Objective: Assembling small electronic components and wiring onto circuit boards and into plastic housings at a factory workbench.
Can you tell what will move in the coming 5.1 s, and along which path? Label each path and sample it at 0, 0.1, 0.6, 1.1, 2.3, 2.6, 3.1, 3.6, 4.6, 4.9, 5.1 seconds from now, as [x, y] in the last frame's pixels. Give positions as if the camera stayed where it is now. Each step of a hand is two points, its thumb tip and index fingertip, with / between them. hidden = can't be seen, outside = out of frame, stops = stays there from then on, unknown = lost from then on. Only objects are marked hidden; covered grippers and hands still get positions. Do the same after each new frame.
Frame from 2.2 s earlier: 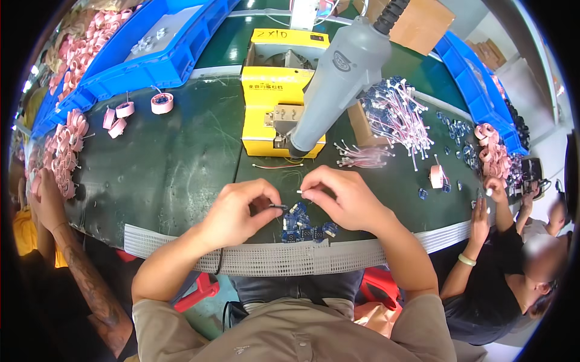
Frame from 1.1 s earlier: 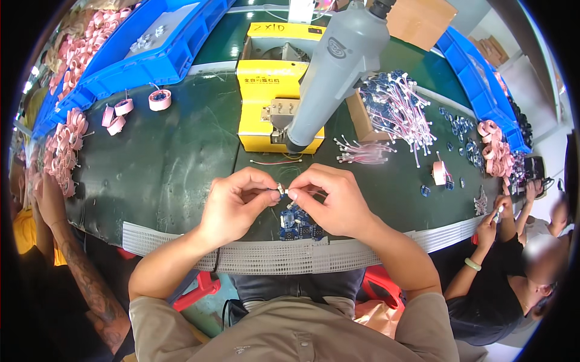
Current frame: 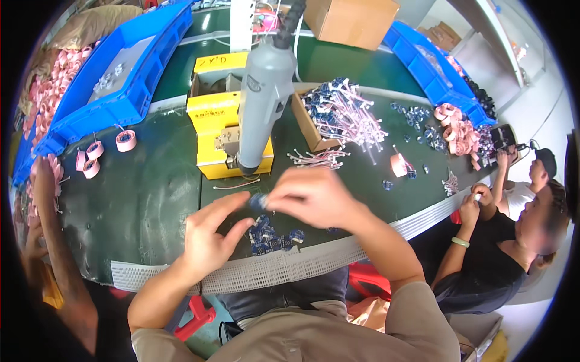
small blue circuit board: hidden hidden hidden hidden [229, 200] [234, 202] [237, 205] [248, 240] hidden hidden hidden
pink wire with white connectors: [237, 186] [237, 186] [217, 187] hidden [242, 211] [247, 209] [247, 208] [255, 240] hidden hidden hidden
bundle of pink wires: [319, 159] [319, 159] [319, 159] [319, 159] [319, 159] [319, 159] [319, 159] [314, 160] stops
left hand: [248, 221]/[245, 199] [244, 223]/[238, 197] [262, 238]/[259, 217] [246, 238]/[252, 225] [228, 206]/[230, 190] [234, 207]/[236, 195] [238, 212]/[240, 201] [250, 244]/[251, 233] [236, 231]/[240, 222] [234, 217]/[243, 208] [236, 220]/[247, 212]
right hand: [273, 206]/[274, 201] [325, 138]/[326, 135] [237, 199]/[230, 187] [227, 199]/[227, 190] [246, 214]/[239, 201] [250, 209]/[248, 202] [251, 208]/[254, 204] [256, 246]/[261, 232] [313, 172]/[311, 164] [321, 163]/[322, 158] [318, 172]/[322, 165]

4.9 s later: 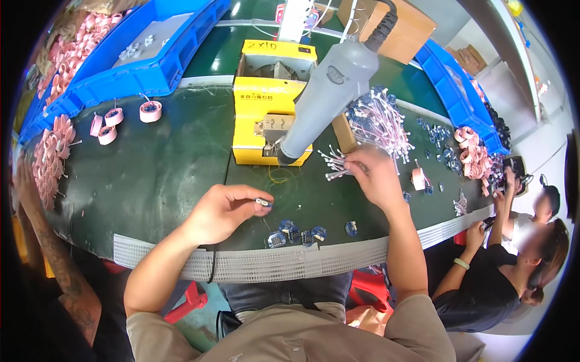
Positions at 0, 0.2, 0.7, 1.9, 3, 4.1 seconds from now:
small blue circuit board: [264, 203] [266, 206] [263, 205] [270, 204] [276, 201] [285, 224]
bundle of pink wires: [340, 165] [341, 164] [347, 164] [339, 175] [348, 176] [348, 176]
pink wire with white connectors: hidden hidden hidden [329, 186] [287, 203] [293, 225]
left hand: [260, 207]/[270, 199] [262, 210]/[273, 204] [260, 209]/[270, 203] [270, 208]/[277, 198] [276, 207]/[282, 199] [285, 234]/[289, 219]
right hand: [350, 166]/[351, 161] [346, 174]/[351, 169] [361, 160]/[356, 148] [348, 188]/[348, 180] [289, 208]/[289, 203] [296, 229]/[299, 223]

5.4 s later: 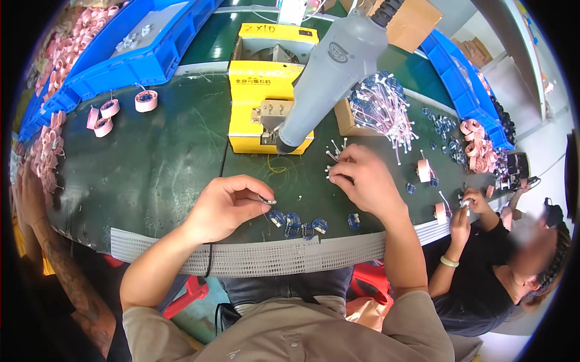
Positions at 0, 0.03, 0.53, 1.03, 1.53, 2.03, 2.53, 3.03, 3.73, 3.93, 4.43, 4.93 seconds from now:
small blue circuit board: [269, 202] [268, 201] [266, 188] [271, 187] [276, 197] [279, 205] hidden hidden hidden hidden hidden hidden
pink wire with white connectors: [331, 176] [329, 176] [291, 195] [285, 194] [284, 200] [286, 208] hidden hidden hidden hidden hidden hidden
small blue circuit board: hidden hidden hidden hidden hidden hidden [273, 218] [272, 197] [272, 190] [274, 190] [273, 193] [281, 220]
pink wire with white connectors: hidden hidden hidden hidden hidden hidden hidden [323, 157] [285, 193] [288, 193] [283, 196] [286, 221]
left hand: [266, 208]/[271, 195] [266, 207]/[271, 195] [261, 191]/[268, 180] [269, 194]/[265, 177] [271, 202]/[269, 194] [275, 212]/[273, 203] [269, 225]/[278, 209] [269, 202]/[274, 194] [271, 195]/[274, 183] [272, 195]/[274, 184] [273, 200]/[274, 188] [277, 224]/[279, 218]
right hand: [335, 179]/[335, 173] [335, 179]/[335, 172] [291, 201]/[290, 196] [283, 195]/[288, 192] [287, 202]/[292, 198] [290, 212]/[292, 205] [348, 139]/[352, 129] [325, 157]/[325, 153] [293, 199]/[292, 191] [290, 197]/[293, 194] [287, 199]/[292, 197] [290, 224]/[290, 217]

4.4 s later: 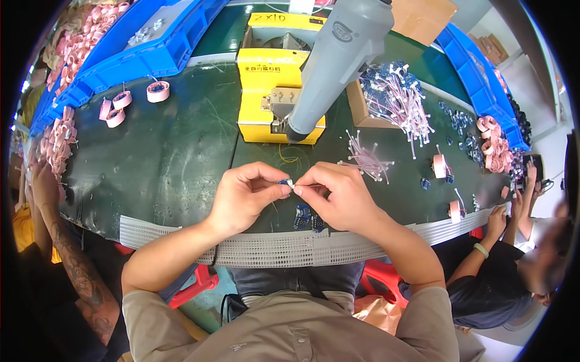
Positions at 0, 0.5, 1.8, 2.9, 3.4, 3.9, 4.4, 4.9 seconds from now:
small blue circuit board: [285, 183] [291, 211] hidden hidden hidden hidden hidden hidden
pink wire with white connectors: [295, 186] [297, 212] hidden hidden hidden hidden hidden hidden
small blue circuit board: hidden hidden [298, 205] [281, 190] [290, 188] [289, 192] [301, 204] hidden
pink wire with white connectors: hidden hidden [348, 167] [314, 197] [314, 199] [310, 199] [318, 200] hidden
left hand: [284, 190]/[285, 178] [287, 215]/[290, 209] [292, 215]/[298, 207] [283, 196]/[301, 183] [287, 196]/[296, 181] [289, 197]/[295, 182] [296, 213]/[303, 193] [295, 214]/[304, 204]
right hand: [298, 189]/[303, 187] [301, 215]/[301, 208] [348, 171]/[348, 163] [305, 199]/[304, 193] [303, 199]/[306, 195] [302, 199]/[307, 198] [312, 207]/[316, 200] [359, 154]/[361, 141]

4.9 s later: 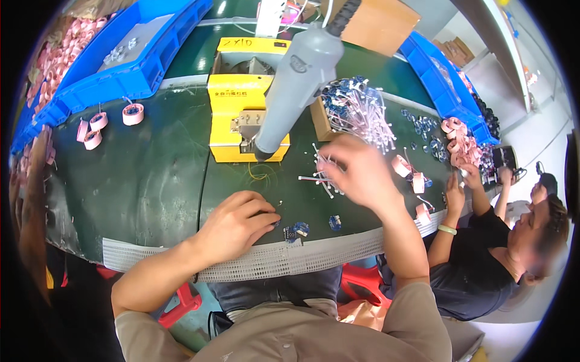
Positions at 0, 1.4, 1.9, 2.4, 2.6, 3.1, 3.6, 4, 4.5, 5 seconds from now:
small blue circuit board: hidden [258, 206] [260, 206] [276, 218] [281, 223] [385, 85] hidden hidden hidden hidden
pink wire with white connectors: [315, 179] [286, 208] [285, 208] [283, 218] [288, 222] [389, 98] hidden hidden hidden hidden
small blue circuit board: hidden hidden hidden hidden hidden [291, 234] [282, 240] [268, 226] [251, 207] [257, 198]
pink wire with white connectors: hidden hidden hidden hidden hidden hidden hidden [324, 192] [282, 189] [287, 204]
left hand: [269, 228]/[276, 217] [259, 213]/[262, 189] [261, 213]/[264, 200] [273, 225]/[273, 215] [275, 228]/[278, 220] [280, 258]/[294, 244] [273, 242]/[284, 235] [270, 241]/[281, 236] [249, 214]/[259, 205] [257, 207]/[261, 190]
right hand: [325, 167]/[325, 155] [275, 212]/[275, 207] [273, 211]/[276, 208] [281, 221]/[283, 217] [284, 225]/[290, 219] [391, 98]/[392, 94] [321, 194]/[322, 187] [328, 191]/[324, 181] [284, 190]/[276, 190] [274, 207]/[274, 202]

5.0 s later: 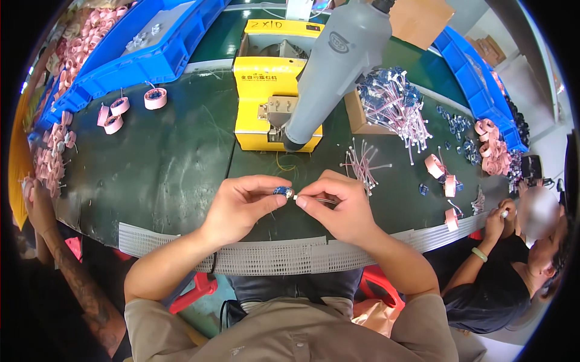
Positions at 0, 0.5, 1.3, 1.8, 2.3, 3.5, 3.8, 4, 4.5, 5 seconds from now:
small blue circuit board: [283, 191] [283, 193] [289, 214] hidden hidden hidden hidden hidden hidden hidden
pink wire with white connectors: [314, 199] [312, 203] [312, 212] hidden hidden hidden hidden hidden hidden hidden
small blue circuit board: [331, 225] [331, 225] [331, 225] [331, 225] [334, 227] [302, 193] [303, 204] [306, 210] hidden hidden
pink wire with white connectors: hidden hidden hidden hidden [345, 165] [311, 195] [311, 206] [310, 211] hidden hidden
small blue circuit board: [363, 222] [363, 222] [363, 222] [363, 222] [363, 222] [363, 222] [363, 222] [363, 222] [363, 222] [334, 226]
left hand: [282, 200]/[287, 183] [281, 200]/[286, 187] [287, 219]/[291, 211] [305, 248]/[326, 215] [321, 231]/[337, 217] [298, 199]/[299, 190] [299, 208]/[301, 200] [299, 214]/[300, 209] [334, 249]/[359, 228] [328, 245]/[341, 234]
right hand: [300, 202]/[301, 196] [296, 203]/[300, 200] [299, 217]/[303, 212] [411, 102]/[410, 101] [348, 171]/[348, 160] [312, 199]/[318, 195] [314, 210]/[318, 205] [313, 216]/[315, 209] [428, 89]/[435, 78] [393, 206]/[398, 197]

